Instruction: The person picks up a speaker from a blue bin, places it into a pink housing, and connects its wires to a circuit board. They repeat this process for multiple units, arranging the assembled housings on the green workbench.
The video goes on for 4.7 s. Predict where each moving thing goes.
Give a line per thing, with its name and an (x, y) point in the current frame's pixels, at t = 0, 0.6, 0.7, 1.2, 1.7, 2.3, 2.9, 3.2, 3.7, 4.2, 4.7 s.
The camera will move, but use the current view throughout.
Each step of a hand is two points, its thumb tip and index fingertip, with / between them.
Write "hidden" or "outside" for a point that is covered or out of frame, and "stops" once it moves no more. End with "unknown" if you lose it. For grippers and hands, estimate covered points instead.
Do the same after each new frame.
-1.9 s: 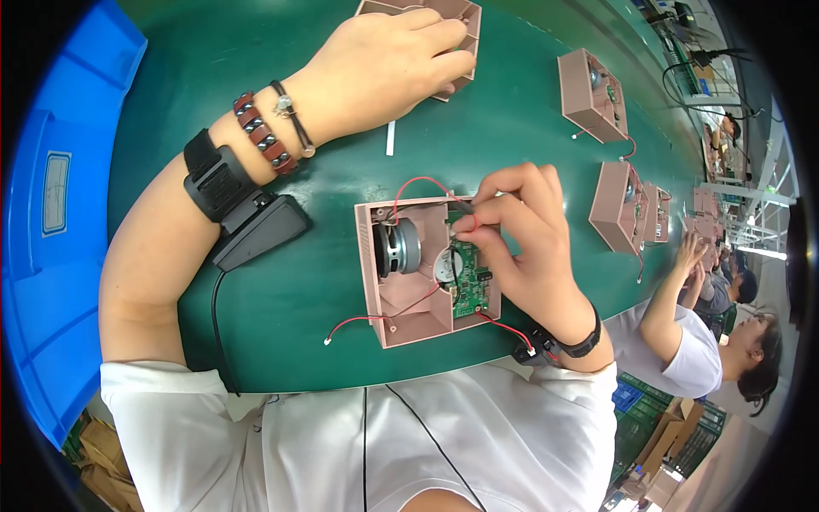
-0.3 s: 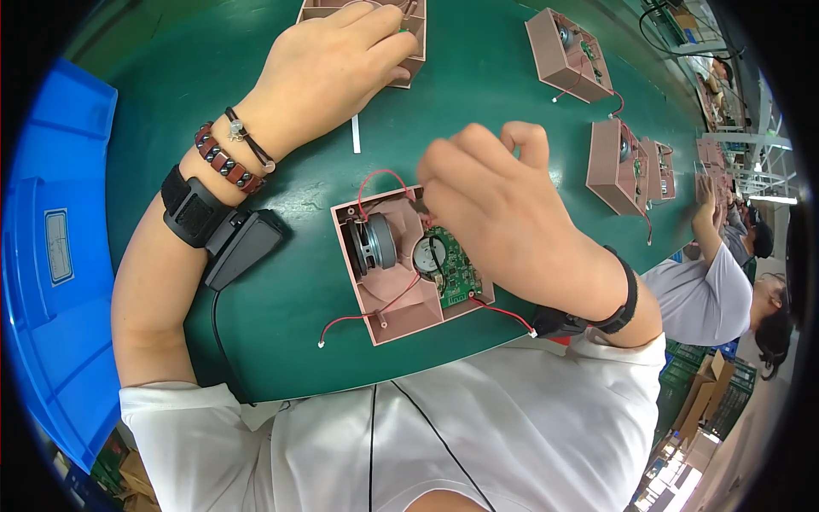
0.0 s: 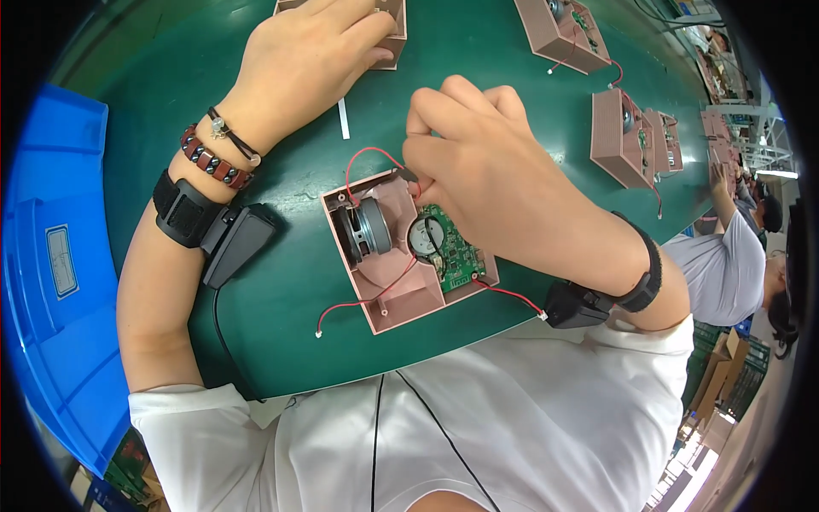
pink housing with circuit board: (409, 250) (414, 222) (406, 210) (543, 91) (567, 97) (560, 126) (539, 202) (534, 206) (533, 209) (542, 153) (596, 112)
pink housing with circuit board: (343, 19) (343, 19) (343, 19) (343, 19) (343, 19) (343, 19) (343, 19) (343, 19) (343, 19) (314, 46) (231, 272)
left hand: (381, 50)/(379, 31) (348, 49)/(343, 28) (347, 50)/(336, 31) (447, 29)/(444, 3) (483, 32)/outside (521, 165)/(539, 133) (529, 157)/(536, 144) (512, 157)/(525, 152) (515, 154)/(519, 148) (322, 100)/(325, 65) (195, 317)/(152, 282)
right hand: (431, 181)/(431, 176) (438, 302)/(447, 296) (437, 277)/(442, 273) (538, 131)/(549, 129) (560, 133)/(572, 128) (560, 110)/(579, 95) (542, 157)/(550, 150) (532, 156)/(543, 149) (533, 155)/(548, 148) (521, 208)/(538, 188) (613, 137)/(615, 116)

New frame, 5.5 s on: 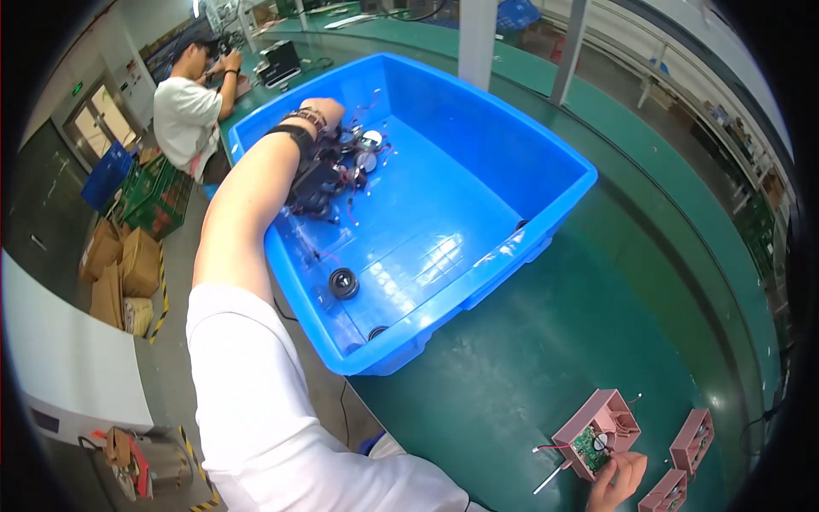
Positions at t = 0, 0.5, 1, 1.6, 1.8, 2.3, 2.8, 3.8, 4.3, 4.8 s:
pink housing with circuit board: (596, 434) (606, 454) (612, 445) (596, 443) (576, 468) (576, 501) (576, 501) (533, 506) stops
round speaker with red and black wires: hidden (391, 159) (574, 465) (644, 442) (638, 442) (632, 475) (613, 469) (602, 472) (570, 481) (533, 495)
left hand: (325, 135)/(329, 118) (411, 176)/(397, 104) (564, 472)/(592, 453) (550, 452)/(561, 452) (525, 492)/(537, 492) (586, 494)/(617, 462) (594, 486)/(635, 442) (484, 501)/(498, 489) outside/(493, 505) outside/(507, 506)
right hand: (608, 456)/(611, 456) (597, 488)/(607, 480) (541, 484)/(593, 454) (636, 450)/(656, 416) (642, 450)/(652, 420) (606, 468)/(655, 455) (589, 491)/(643, 464) (578, 488)/(621, 468) (547, 497)/(591, 474) outside/(552, 493)

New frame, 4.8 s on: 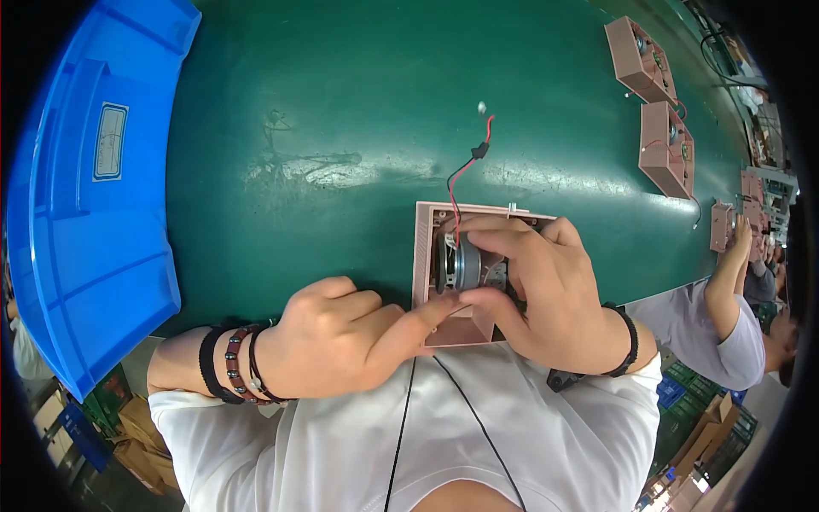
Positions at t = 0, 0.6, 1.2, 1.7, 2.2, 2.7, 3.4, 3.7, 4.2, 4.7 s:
round speaker with red and black wires: (459, 262) (454, 252) (452, 252) (457, 262) (462, 257) (459, 265) (455, 251) (448, 239) (461, 265) hidden
left hand: (415, 340)/(441, 303) (414, 341)/(403, 323) (412, 342)/(410, 316) (425, 348)/(433, 299) (432, 346)/(441, 279) (422, 347)/(432, 289) (414, 338)/(429, 281) (423, 335)/(434, 258) (497, 217)/(503, 160) (504, 181)/(505, 187)
right hand: (468, 302)/(483, 242) (463, 279)/(477, 225) (471, 282)/(477, 233) (463, 299)/(480, 242) (461, 293)/(481, 241) (470, 304)/(477, 246) (475, 285)/(479, 245) (544, 143)/(541, 116) (528, 158)/(533, 142) (531, 175)/(540, 169)

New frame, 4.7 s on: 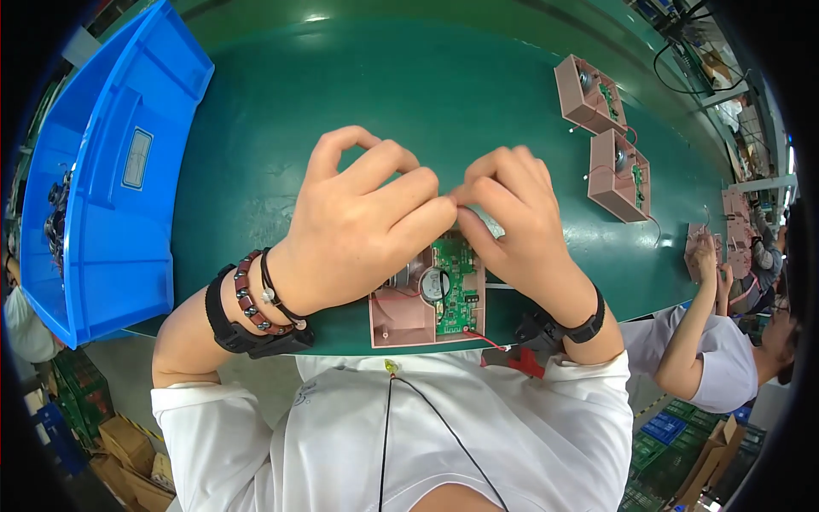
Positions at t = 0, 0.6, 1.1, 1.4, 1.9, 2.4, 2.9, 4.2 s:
pink housing with circuit board: (429, 288) (429, 288) (420, 286) (422, 287) (424, 287) (427, 287) (424, 294) (522, 84)
round speaker with red and black wires: hidden hidden (390, 265) (391, 266) (392, 266) (394, 264) (393, 269) (507, 63)
left hand: (430, 209)/(426, 212) (419, 248)/(429, 220) (384, 267)/(386, 206) (382, 271)/(383, 211) (382, 269)/(385, 214) (385, 265)/(387, 219) (383, 277)/(381, 231) (503, 109)/(495, 83)
right hand: (461, 206)/(463, 198) (470, 240)/(469, 237) (459, 256)/(460, 249) (455, 260)/(456, 253) (455, 260)/(456, 256) (462, 255)/(461, 252) (455, 252)/(452, 240) (578, 140)/(597, 111)

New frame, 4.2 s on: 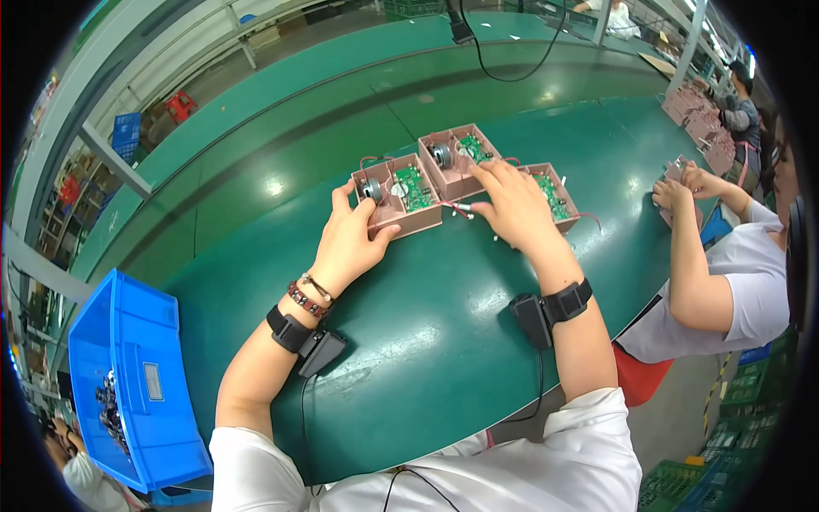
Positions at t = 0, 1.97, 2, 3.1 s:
pink housing with circuit board: (397, 197) (421, 253) stops
round speaker with red and black wires: (371, 191) (393, 233) stops
pink housing with circuit board: (461, 160) (479, 146) stops
left hand: (393, 231)/(376, 212) (392, 218)/(393, 208) (392, 215)/(393, 207) (396, 214)/(399, 214)
right hand: (476, 206)/(475, 167) (412, 209)/(413, 202) (413, 208)/(415, 202) (421, 212)/(423, 206)

